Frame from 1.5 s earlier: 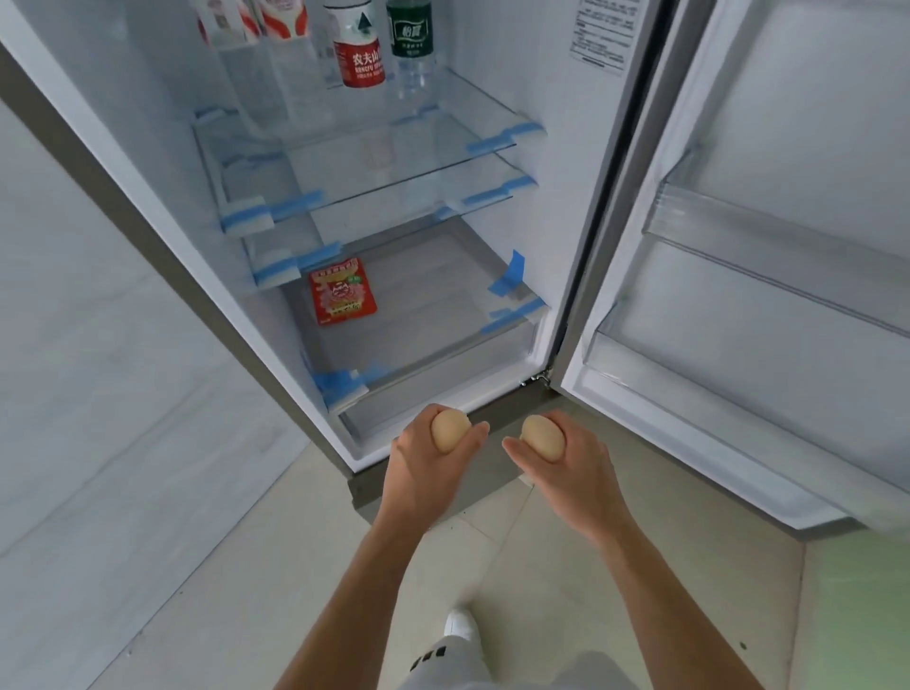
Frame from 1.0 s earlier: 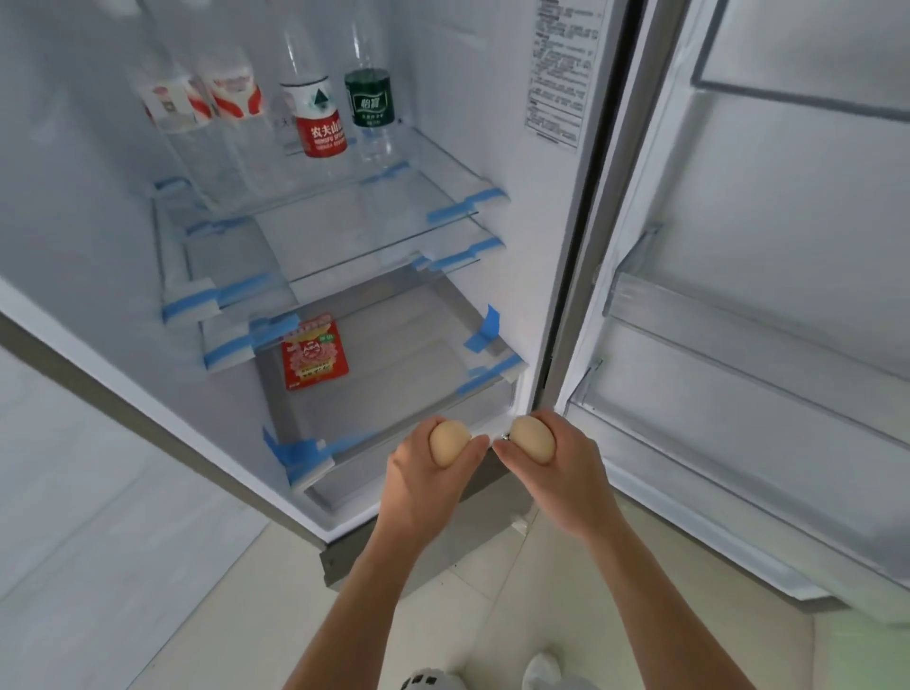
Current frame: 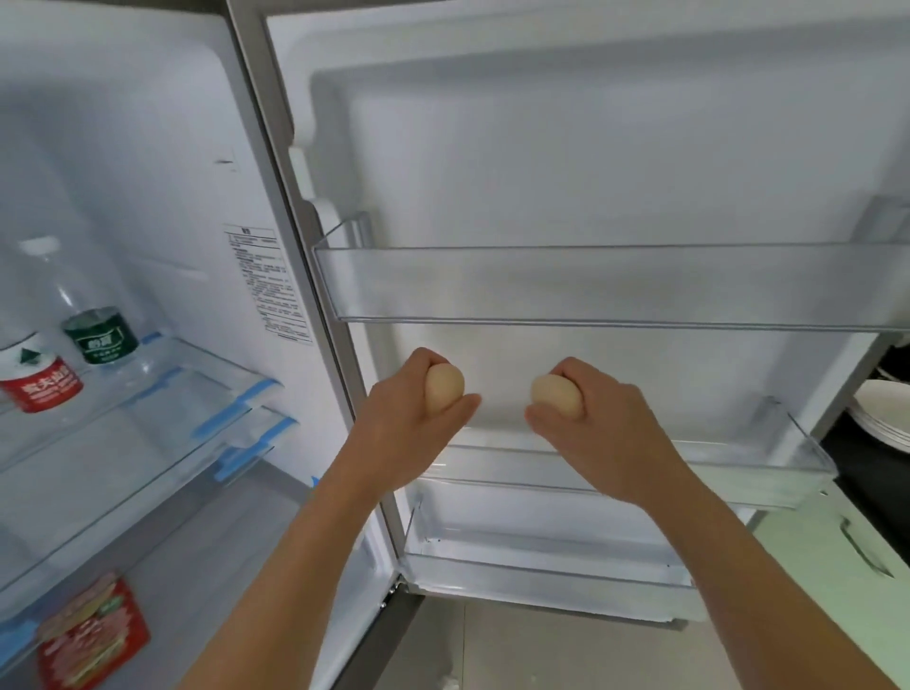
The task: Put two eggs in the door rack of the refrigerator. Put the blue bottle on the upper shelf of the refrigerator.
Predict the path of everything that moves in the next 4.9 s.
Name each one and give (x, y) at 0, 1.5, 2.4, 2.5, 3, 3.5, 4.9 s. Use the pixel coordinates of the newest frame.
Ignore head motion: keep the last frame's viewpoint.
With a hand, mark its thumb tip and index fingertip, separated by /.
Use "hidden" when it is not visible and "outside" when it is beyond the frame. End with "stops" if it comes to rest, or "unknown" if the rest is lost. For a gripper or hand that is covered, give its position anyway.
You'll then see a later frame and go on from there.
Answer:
brown egg: (442, 387) (456, 414) (456, 414) (456, 414) hidden hidden hidden
brown egg: (556, 397) (535, 428) (535, 428) (535, 428) (535, 428) hidden hidden
left hand: (476, 395)/(453, 382) (476, 435)/(452, 389) (555, 632)/(533, 556) (590, 614)/(570, 543) (805, 660)/(793, 587) outside unknown
right hand: (528, 412)/(547, 408) (537, 420)/(552, 382) (596, 610)/(599, 549) (642, 598)/(643, 538) (883, 680)/(902, 631) outside unknown

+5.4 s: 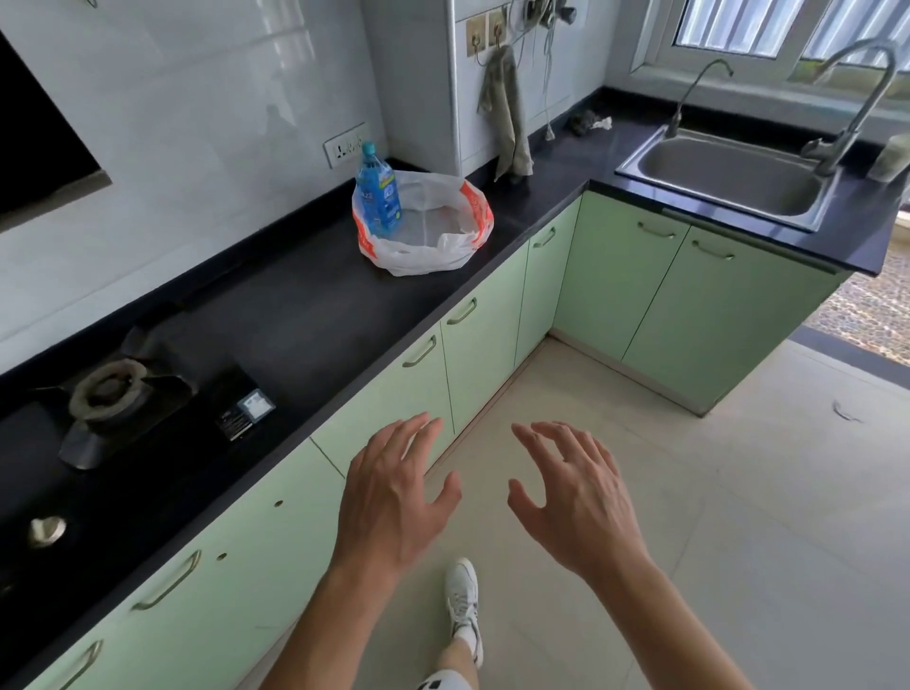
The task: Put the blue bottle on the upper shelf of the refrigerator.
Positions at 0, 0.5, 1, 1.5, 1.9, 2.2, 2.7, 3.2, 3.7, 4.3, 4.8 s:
blue drink bottle: (378, 193) (378, 193) (378, 193) (378, 193) (378, 193) (378, 193) (377, 191) (379, 196) (393, 130) (374, 119) (351, 139)
left hand: (454, 472)/(436, 427) (438, 311)/(430, 290) (454, 243)/(443, 233) (466, 189)/(447, 188) (429, 197)/(407, 190) (404, 207)/(382, 197) (394, 197)/(366, 190) (395, 189)/(372, 183) (409, 122)/(388, 113) (390, 110)/(368, 94) (376, 131)/(347, 126)
right hand: (513, 484)/(522, 433) (479, 327)/(491, 295) (487, 260)/(495, 234) (497, 201)/(493, 181) (463, 203)/(455, 190) (431, 214)/(424, 202) (412, 227)/(408, 216) (409, 218)/(401, 207) (421, 161)/(413, 155) (406, 155)/(397, 153) (393, 165)/(378, 162)

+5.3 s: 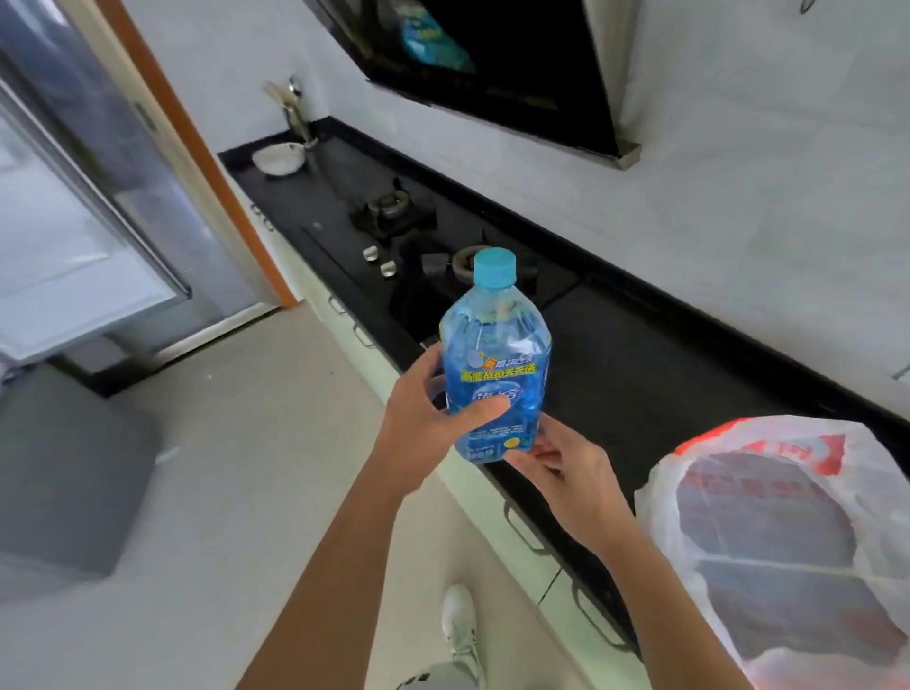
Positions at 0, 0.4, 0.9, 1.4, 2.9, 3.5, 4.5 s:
blue drink bottle: (495, 366) (274, 405) (32, 409) outside outside outside outside
left hand: (503, 399)/(482, 349) (288, 433)/(265, 395) (48, 434)/(23, 409) outside outside outside outside
right hand: (509, 455)/(505, 425) (332, 476)/(320, 448) (115, 465)/(106, 451) (12, 457)/(10, 442) outside outside outside

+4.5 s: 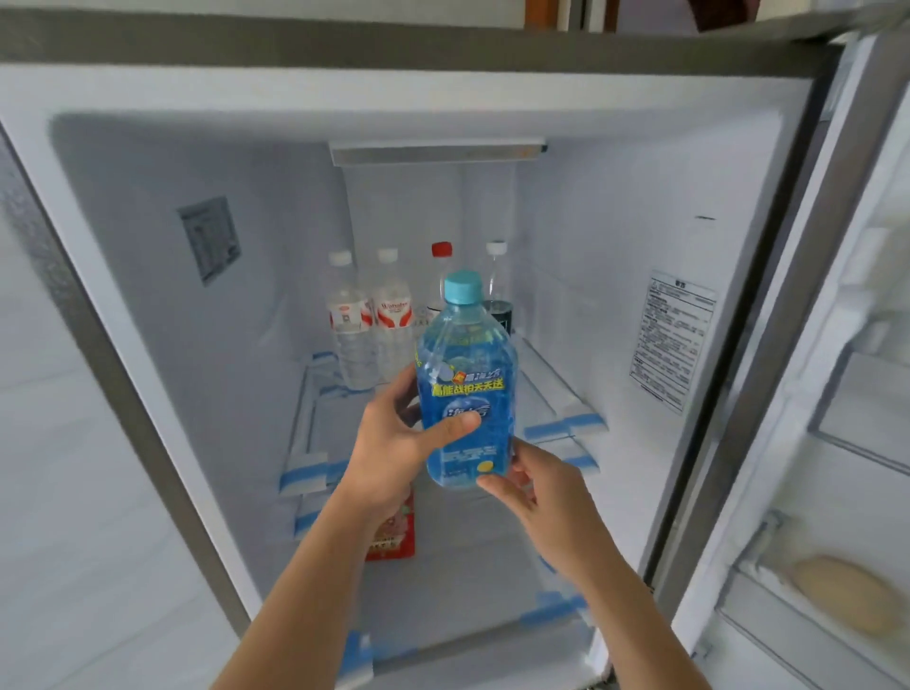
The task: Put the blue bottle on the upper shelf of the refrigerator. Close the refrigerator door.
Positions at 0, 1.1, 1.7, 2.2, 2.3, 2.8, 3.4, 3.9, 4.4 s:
blue drink bottle: (466, 390) (410, 367) (403, 352) (410, 356) stops
left hand: (479, 425)/(456, 381) (424, 380)/(391, 354) (408, 374)/(380, 350) (411, 401)/(378, 363) (416, 421)/(387, 381) (427, 537)/(413, 479) (627, 610)/(622, 521) outside outside
right hand: (478, 474)/(481, 451) (420, 424)/(434, 412) (415, 400)/(431, 391) (429, 402)/(448, 385) (430, 411)/(448, 385) (462, 510)/(476, 467) (700, 623)/(724, 556) outside unknown

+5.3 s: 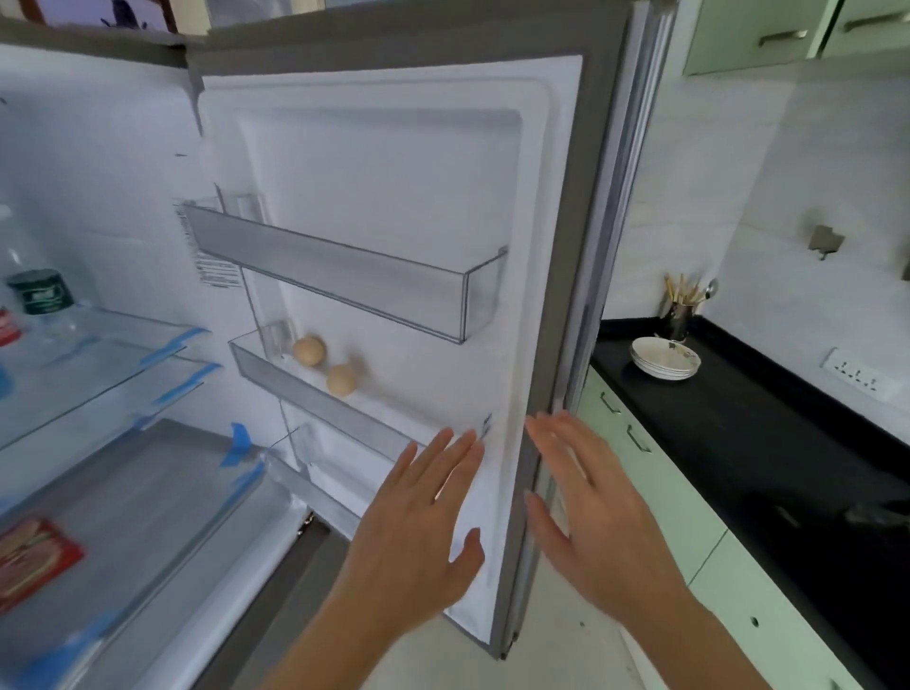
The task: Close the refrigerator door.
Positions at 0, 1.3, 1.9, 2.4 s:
gray refrigerator door: (398, 341) (129, 369) (101, 337) (90, 340)
left hand: (477, 533)/(478, 450) outside outside outside
right hand: (529, 490)/(533, 424) (88, 574)/(59, 452) outside outside

